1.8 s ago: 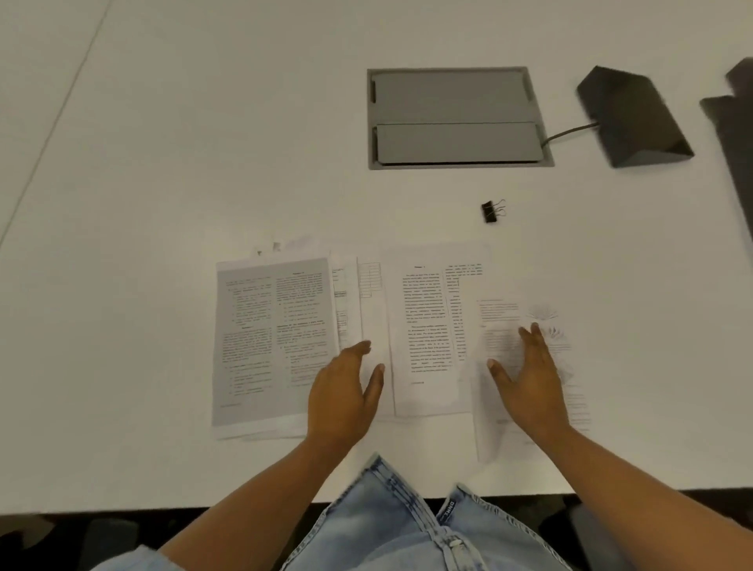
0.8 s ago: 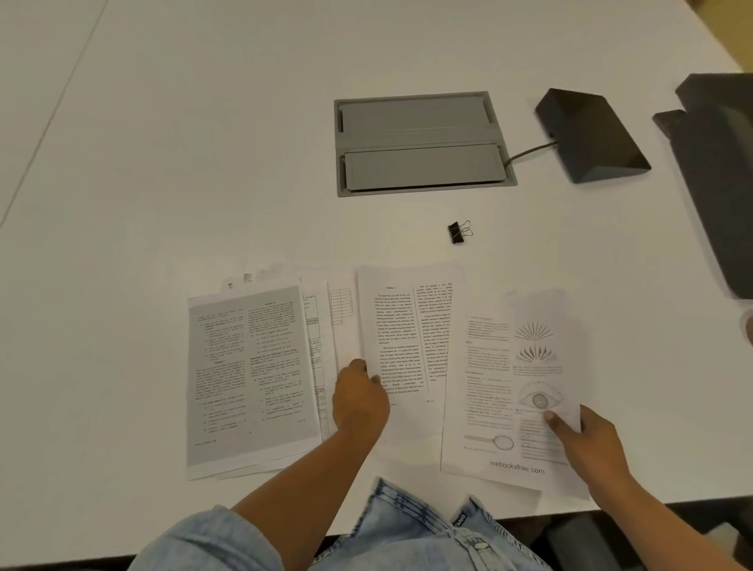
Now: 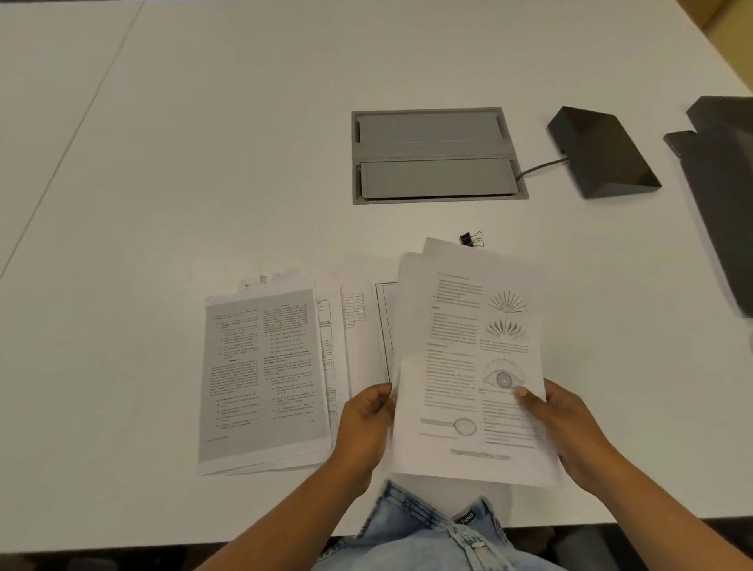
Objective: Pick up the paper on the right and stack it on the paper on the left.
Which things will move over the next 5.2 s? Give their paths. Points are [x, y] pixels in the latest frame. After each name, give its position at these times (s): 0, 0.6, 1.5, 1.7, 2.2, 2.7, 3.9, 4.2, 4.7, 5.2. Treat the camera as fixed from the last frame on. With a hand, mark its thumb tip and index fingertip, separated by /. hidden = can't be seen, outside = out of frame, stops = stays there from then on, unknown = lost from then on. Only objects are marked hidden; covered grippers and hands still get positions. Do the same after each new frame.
sheet with eye diagrams: [476, 363] [420, 362] [319, 379] [311, 379] [300, 364] hidden hidden hidden hidden hidden
bordered timetable sheet: [386, 330] [386, 330] [449, 355] [481, 350] [406, 367] [405, 367] [457, 381] [456, 379] [453, 384] [457, 391]
grey printed sheets: [264, 377] [264, 377] [264, 377] [264, 377] [264, 377] [264, 377] [268, 383] [308, 387] [324, 384] [344, 387]
left hand: [400, 399]/[406, 391] [358, 363]/[365, 350] [270, 387]/[273, 374] [260, 386]/[264, 374] [310, 372]/[314, 355] [325, 370]/[338, 357] [249, 418]/[202, 411] [270, 424]/[250, 406] [286, 416]/[250, 407] [313, 415]/[264, 399]
right hand: [515, 382]/[507, 379] [515, 359]/[489, 378] [500, 388]/[498, 396] [533, 399]/[529, 394] [467, 401]/[463, 390] [449, 365]/[442, 353] [509, 389]/[497, 383] [509, 387]/[498, 380] [508, 392]/[498, 388] [513, 400]/[504, 393]

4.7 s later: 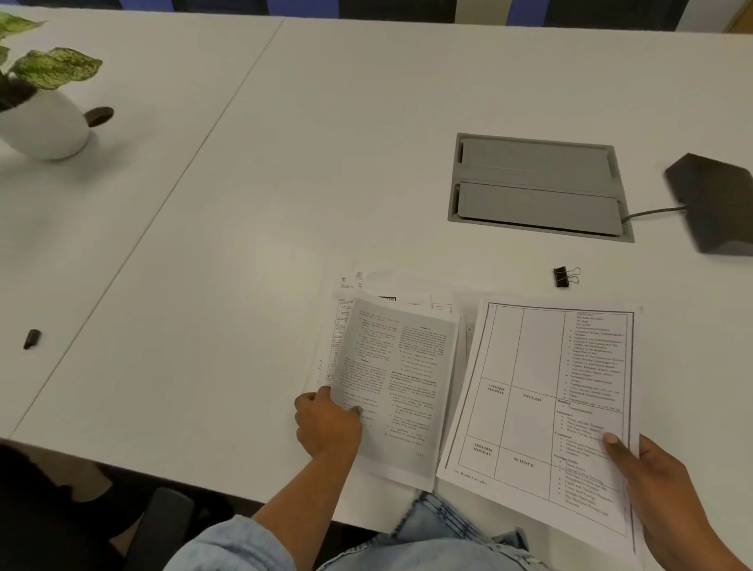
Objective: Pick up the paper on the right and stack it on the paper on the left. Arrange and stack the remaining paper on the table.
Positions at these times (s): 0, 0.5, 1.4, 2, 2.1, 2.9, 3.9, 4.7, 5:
bordered timetable sheet: [548, 414] [551, 422] [592, 438] [605, 431] [602, 429] [597, 344] hidden hidden hidden
grey printed sheets: [394, 386] [415, 393] [457, 392] [419, 346] [414, 340] [553, 380] [565, 343] [538, 354] [465, 355]
left hand: [361, 407]/[328, 391] [386, 413]/[343, 387] [390, 378]/[387, 373] [351, 363]/[358, 365] [345, 354]/[352, 357] [449, 368]/[446, 351] [466, 345]/[461, 319] [457, 364]/[457, 354] [400, 370]/[403, 367]
right hand: [605, 437]/[593, 429] [609, 445]/[597, 437] [654, 463]/[643, 457] [670, 459]/[654, 450] [666, 456]/[651, 447] [611, 393]/[571, 395] [544, 365]/[550, 344] [554, 386]/[535, 375] [546, 398]/[535, 400]

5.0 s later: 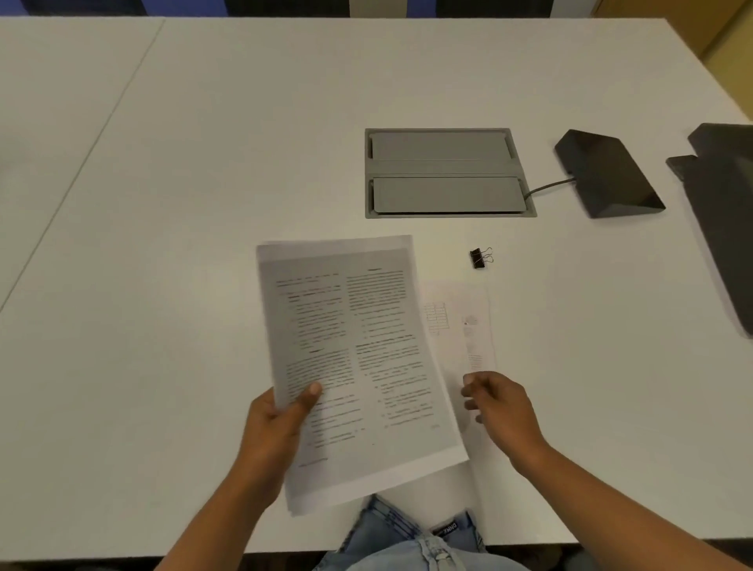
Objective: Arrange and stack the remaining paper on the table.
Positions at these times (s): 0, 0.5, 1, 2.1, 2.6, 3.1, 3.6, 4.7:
grey printed sheets: [355, 367] [309, 395] [301, 403] [319, 400] [319, 399] [311, 390] [297, 374] [297, 342]
sheet with small handwritten table: [447, 353] [419, 365] [416, 366] [435, 368] [431, 368] [447, 370] [499, 357] [480, 335]
left hand: [319, 384]/[324, 380] [284, 417]/[284, 409] [275, 419]/[275, 416] [294, 409]/[291, 402] [296, 409]/[292, 401] [286, 404]/[285, 397] [272, 386]/[272, 377] [327, 387]/[332, 376]
right hand: [470, 380]/[462, 384] [437, 410]/[477, 388] [438, 409]/[479, 391] [452, 416]/[500, 391] [460, 408]/[490, 393] [499, 404]/[499, 403] [546, 398]/[537, 399] [540, 386]/[517, 372]

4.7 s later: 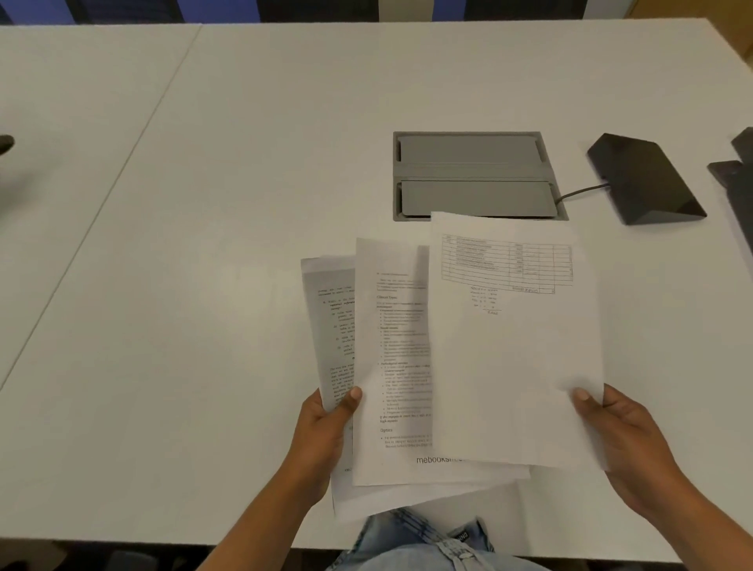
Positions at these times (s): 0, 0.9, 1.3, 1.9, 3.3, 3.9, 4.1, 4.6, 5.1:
sheet with small handwritten table: [515, 341] [425, 354] [401, 371] [312, 380] [314, 377] hidden hidden hidden hidden
sheet with long list table: [429, 357] [429, 357] [429, 357] [462, 367] [539, 347] [442, 352] [488, 340] [429, 342] [435, 300]
sheet with chemistry diagrams: hidden hidden hidden hidden [445, 346] [349, 347] [365, 359] [345, 376] hidden
left hand: [360, 387]/[365, 376] [377, 370]/[380, 361] [357, 378]/[356, 372] [278, 399]/[280, 390] [279, 387]/[281, 382] [361, 374]/[368, 366] [348, 372]/[358, 365] [350, 360]/[371, 354] [384, 365]/[384, 329]
right hand: [580, 395]/[553, 380] [494, 380]/[482, 370] [477, 380]/[461, 382] [490, 419]/[525, 395] [577, 402]/[575, 391] [510, 399]/[497, 393] [552, 385]/[534, 383] [500, 377]/[510, 363] [479, 356]/[486, 329]

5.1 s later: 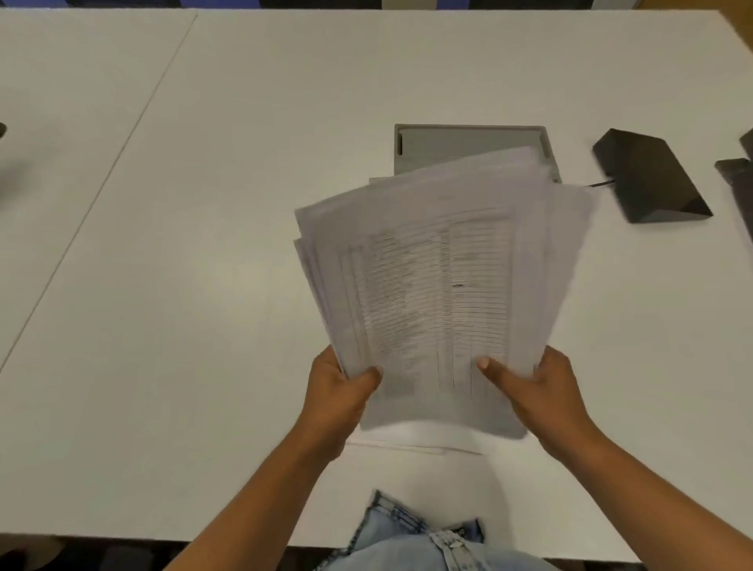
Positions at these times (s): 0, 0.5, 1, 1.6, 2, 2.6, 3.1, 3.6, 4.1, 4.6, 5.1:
sheet with long list table: [435, 300] [446, 333] [458, 325] [443, 336] [413, 367] [331, 373] [332, 365] [302, 373] [299, 387] stops
sheet with text and small grid: hidden [429, 413] [429, 413] hidden hidden [476, 359] [503, 369] [461, 370] [455, 374] [456, 377] [485, 365]
left hand: [382, 366]/[382, 330] [397, 329]/[389, 306] [401, 329]/[402, 311] [396, 340]/[391, 320] [367, 376]/[367, 364] [298, 388]/[296, 374] [301, 380]/[300, 366] [274, 388]/[270, 374] [270, 404]/[268, 390] [277, 410]/[275, 397] [272, 406]/[270, 391]
right hand: [480, 359]/[487, 331] [472, 340]/[489, 307] [484, 334]/[497, 305] [492, 352]/[477, 345] [507, 351]/[470, 363] [497, 431]/[493, 407] [518, 414]/[564, 399] [494, 398]/[512, 396] [495, 405]/[518, 388] [494, 405]/[518, 390] [525, 394]/[527, 386]

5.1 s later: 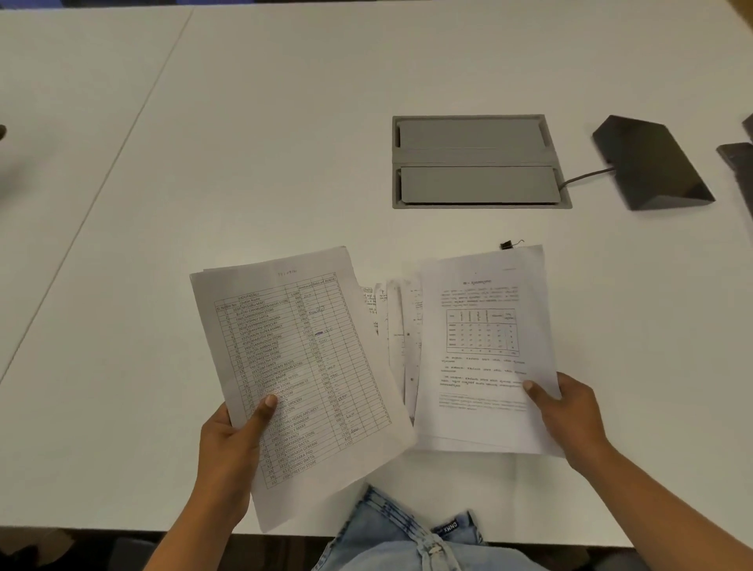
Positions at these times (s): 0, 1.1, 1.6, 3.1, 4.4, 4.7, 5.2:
sheet with text and small grid: [485, 353] [478, 335] [445, 329] [547, 367] [614, 366] [601, 358] hidden
exam question sheets: hidden hidden hidden [414, 346] [403, 325] [442, 315] [474, 320]
left hand: [274, 396]/[271, 382] [342, 359]/[349, 350] [350, 346]/[373, 343] [405, 382]/[365, 353] [351, 339]/[348, 328] [362, 330]/[379, 327] [396, 317]/[386, 299]
right hand: [526, 381]/[528, 374] [545, 374]/[534, 362] [524, 362]/[528, 358] [587, 410]/[582, 399] [662, 425]/[651, 423] [607, 390]/[608, 381] [527, 363]/[523, 332]

